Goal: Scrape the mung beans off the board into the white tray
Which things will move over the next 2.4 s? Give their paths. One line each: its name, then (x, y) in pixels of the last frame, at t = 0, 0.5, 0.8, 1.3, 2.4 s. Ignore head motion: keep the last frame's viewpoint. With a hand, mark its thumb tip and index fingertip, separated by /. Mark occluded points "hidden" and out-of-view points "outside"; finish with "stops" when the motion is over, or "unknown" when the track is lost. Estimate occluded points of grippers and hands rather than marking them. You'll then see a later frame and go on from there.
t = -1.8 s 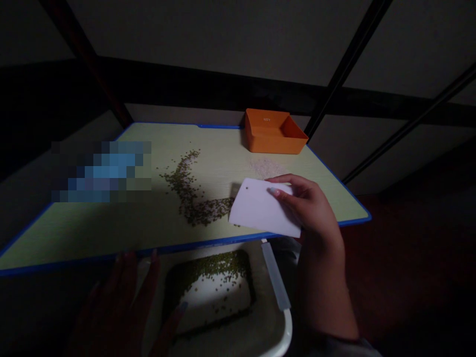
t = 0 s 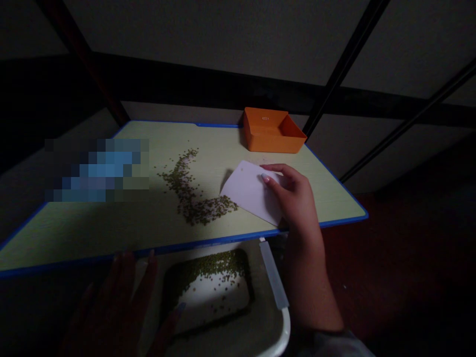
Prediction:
white plastic scraper: (254, 190) (265, 194) (276, 196) (280, 202) (272, 206)
right hand: (264, 178)/(261, 170) (276, 180)/(274, 173) (286, 183)/(285, 175) (291, 187)/(290, 179) (282, 189)/(282, 182)

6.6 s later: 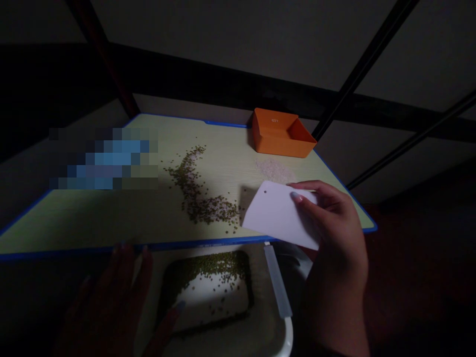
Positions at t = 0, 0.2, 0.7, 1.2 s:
right hand: (292, 197)/(291, 189) (288, 197)/(287, 190) (284, 199)/(282, 192) (284, 198)/(282, 192)

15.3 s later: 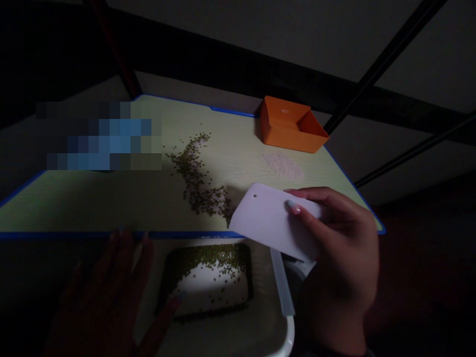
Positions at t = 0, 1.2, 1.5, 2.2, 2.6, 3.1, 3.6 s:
white plastic scraper: (274, 220) (272, 220) (268, 221) (265, 220) (271, 219) (265, 218) (264, 220)
right hand: (291, 207)/(292, 198) (289, 208)/(291, 198) (285, 209)/(287, 199) (282, 210)/(283, 201) (288, 206)/(288, 196) (282, 208)/(283, 198) (278, 208)/(279, 199)

